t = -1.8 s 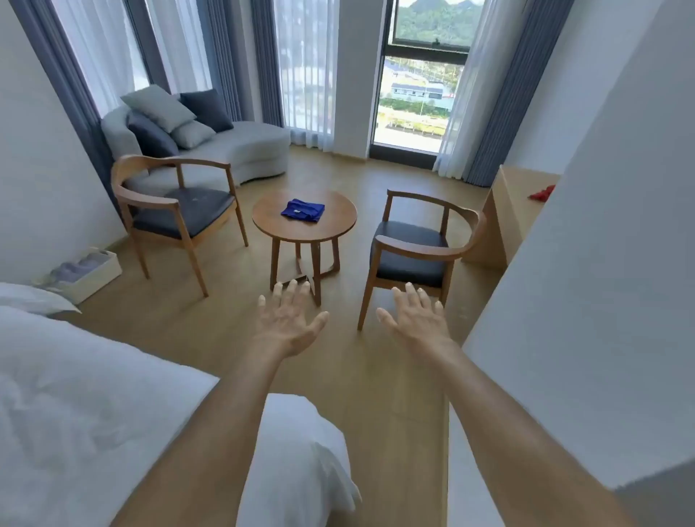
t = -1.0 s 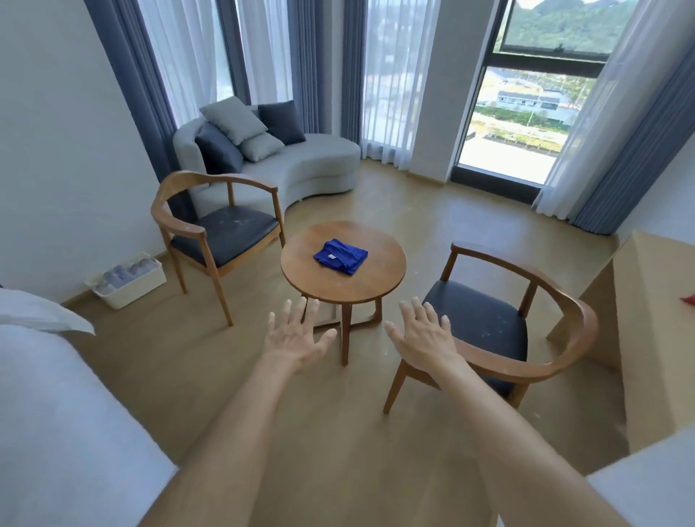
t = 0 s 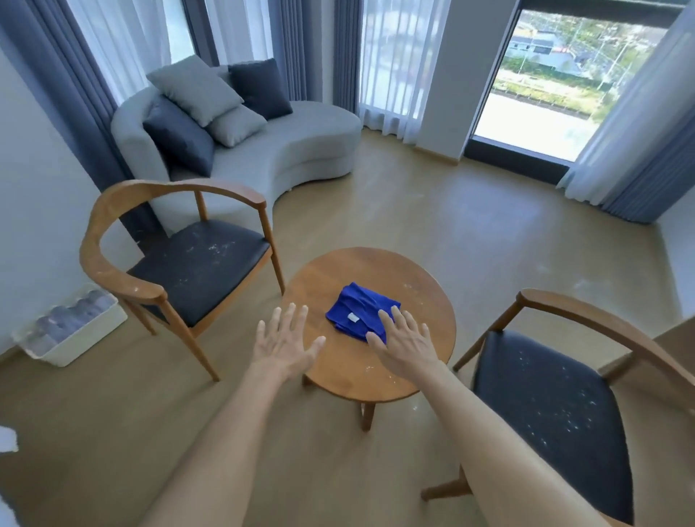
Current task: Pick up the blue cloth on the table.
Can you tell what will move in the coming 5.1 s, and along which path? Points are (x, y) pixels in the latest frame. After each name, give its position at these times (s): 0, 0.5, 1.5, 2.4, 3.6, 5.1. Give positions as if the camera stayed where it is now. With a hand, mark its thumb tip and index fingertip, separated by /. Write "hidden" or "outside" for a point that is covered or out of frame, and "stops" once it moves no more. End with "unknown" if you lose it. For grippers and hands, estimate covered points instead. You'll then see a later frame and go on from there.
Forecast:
blue cloth: (362, 312) (362, 312) (364, 308) (363, 309) (358, 321) (444, 350)
left hand: (321, 332)/(302, 301) (346, 286)/(340, 268) (340, 298)/(340, 304) (334, 307)/(331, 316) (335, 320)/(342, 320) (409, 304)/(413, 293)
right hand: (370, 330)/(383, 307) (383, 285)/(395, 276) (380, 332)/(372, 331) (379, 329)/(371, 338) (369, 331)/(371, 332) (417, 361)/(442, 340)

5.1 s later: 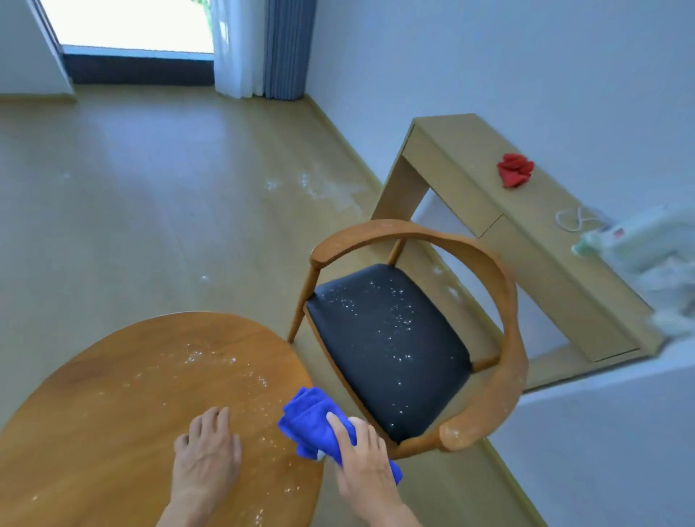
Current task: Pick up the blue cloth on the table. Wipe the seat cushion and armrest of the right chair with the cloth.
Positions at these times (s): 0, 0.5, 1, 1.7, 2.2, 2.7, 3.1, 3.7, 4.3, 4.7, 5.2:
blue cloth: (335, 432) (471, 341) (442, 301) (339, 282) (379, 344) (357, 309) (380, 291) (407, 325) (424, 347) (403, 275) (403, 315)
left hand: (243, 427)/(230, 399) (408, 366)/(391, 342) (391, 331)/(371, 317) (341, 326)/(326, 314) (331, 324)/(320, 313) (337, 336)/(324, 322) (361, 338)/(346, 322) (364, 324)/(346, 324) (368, 337)/(352, 323) (383, 332)/(359, 320) (376, 338)/(361, 310)
right hand: (328, 492)/(326, 431) (470, 365)/(470, 339) (445, 310)/(439, 291) (346, 288)/(334, 276) (392, 339)/(375, 342) (372, 314)/(356, 306) (389, 289)/(375, 287) (412, 312)/(403, 322) (433, 333)/(422, 345) (411, 280)/(404, 269) (420, 315)/(400, 310)

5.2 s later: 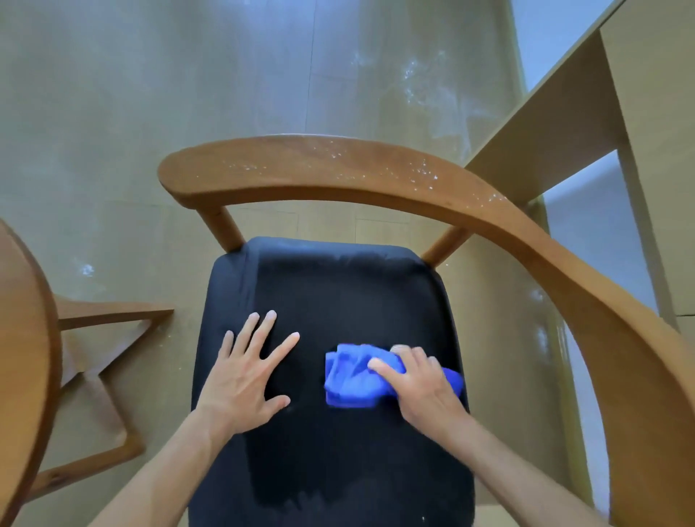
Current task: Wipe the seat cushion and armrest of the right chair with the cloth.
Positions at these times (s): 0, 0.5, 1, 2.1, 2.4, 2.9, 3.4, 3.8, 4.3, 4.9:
blue cloth: (380, 377) (265, 281) (310, 274) (326, 370) (334, 367) (340, 362) (339, 382) outside outside outside
left hand: (293, 393)/(295, 325) (289, 397)/(293, 333) (279, 413)/(283, 366) (218, 378)/(247, 336) (229, 376)/(247, 338) (230, 400)/(252, 353) (216, 412)/(250, 358) (212, 416)/(251, 375) (213, 428)/(254, 385) (250, 434)/(251, 390)
right hand: (413, 398)/(380, 364) (277, 301)/(264, 273) (304, 285)/(310, 252) (331, 412)/(324, 362) (324, 403)/(319, 355) (361, 377)/(340, 340) (352, 380)/(332, 353) outside outside outside

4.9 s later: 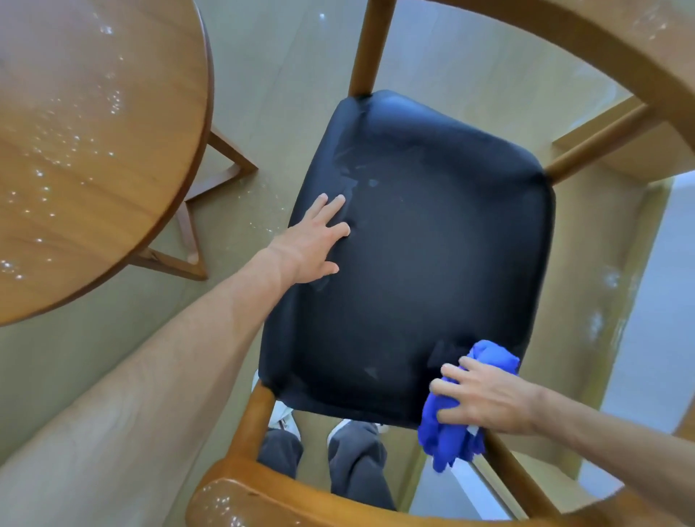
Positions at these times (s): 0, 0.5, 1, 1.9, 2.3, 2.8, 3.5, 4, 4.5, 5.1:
blue cloth: (465, 402) (435, 396) (408, 336) (461, 307) (363, 247) (370, 302) (381, 209) (385, 216) (483, 171) (351, 262)
left hand: (336, 261)/(344, 226) (336, 262)/(342, 226) (333, 264)/(338, 227) (337, 260)/(346, 219) (304, 250)/(310, 228) (380, 328)/(414, 276) (398, 189)/(411, 174) (398, 243)/(412, 200) (495, 189)/(512, 155) (359, 278)/(373, 236)
right hand: (481, 417)/(462, 416) (449, 410)/(431, 411) (436, 341)/(415, 331) (477, 309)/(452, 296) (376, 270)/(366, 243) (470, 252)/(467, 234) (452, 265)/(466, 236) stops

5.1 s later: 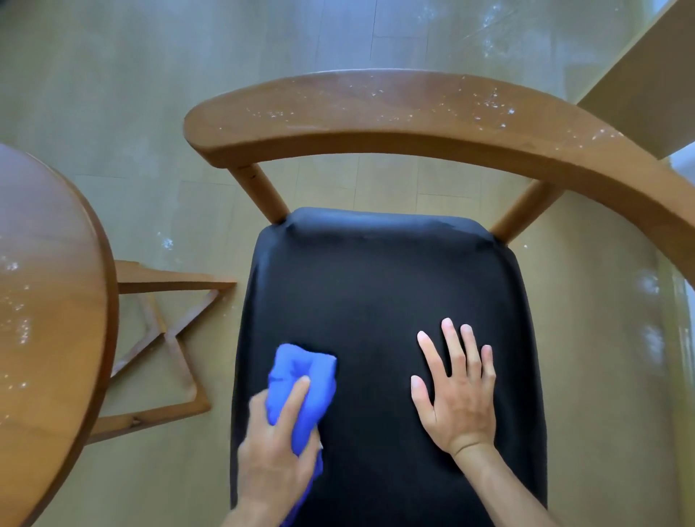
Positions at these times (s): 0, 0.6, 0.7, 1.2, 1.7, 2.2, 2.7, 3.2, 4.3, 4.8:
blue cloth: (296, 413) (306, 381) (302, 489) (350, 228) (356, 405) (375, 333) (429, 298) (397, 452) (427, 354) (451, 321)
left hand: (314, 425)/(312, 378) (318, 414)/(321, 377) (335, 520)/(312, 469) (361, 233)/(366, 198) (363, 421)/(386, 398) (388, 348)/(399, 302) (436, 308)/(455, 272) (414, 457)/(422, 448) (432, 367)/(445, 322) (442, 305)/(422, 259)
right hand: (419, 372)/(427, 330) (419, 372)/(427, 331) (419, 371)/(428, 331) (418, 372)/(426, 329) (423, 371)/(427, 331) (443, 378)/(450, 335) (466, 384)/(483, 341) (466, 385)/(481, 341) stops

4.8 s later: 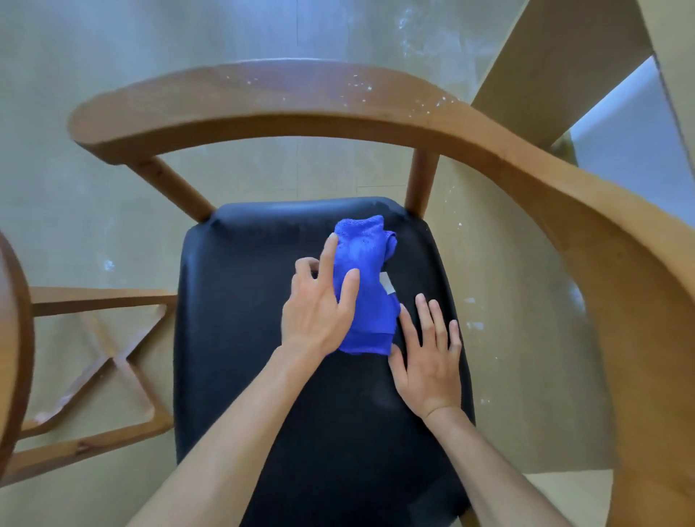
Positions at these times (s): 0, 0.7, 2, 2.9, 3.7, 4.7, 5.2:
blue cloth: (365, 285) (368, 295) (367, 254) (426, 341) (381, 403) outside outside
left hand: (353, 271)/(333, 232) (273, 332)/(260, 294) (272, 331)/(258, 293) (271, 331)/(257, 294) (271, 331)/(259, 294) (227, 397)/(231, 361) (230, 397)/(234, 360)
right hand: (397, 343)/(404, 309) (355, 293)/(348, 259) (362, 253)/(355, 220) (425, 334)/(419, 300) (376, 407)/(363, 371) outside outside

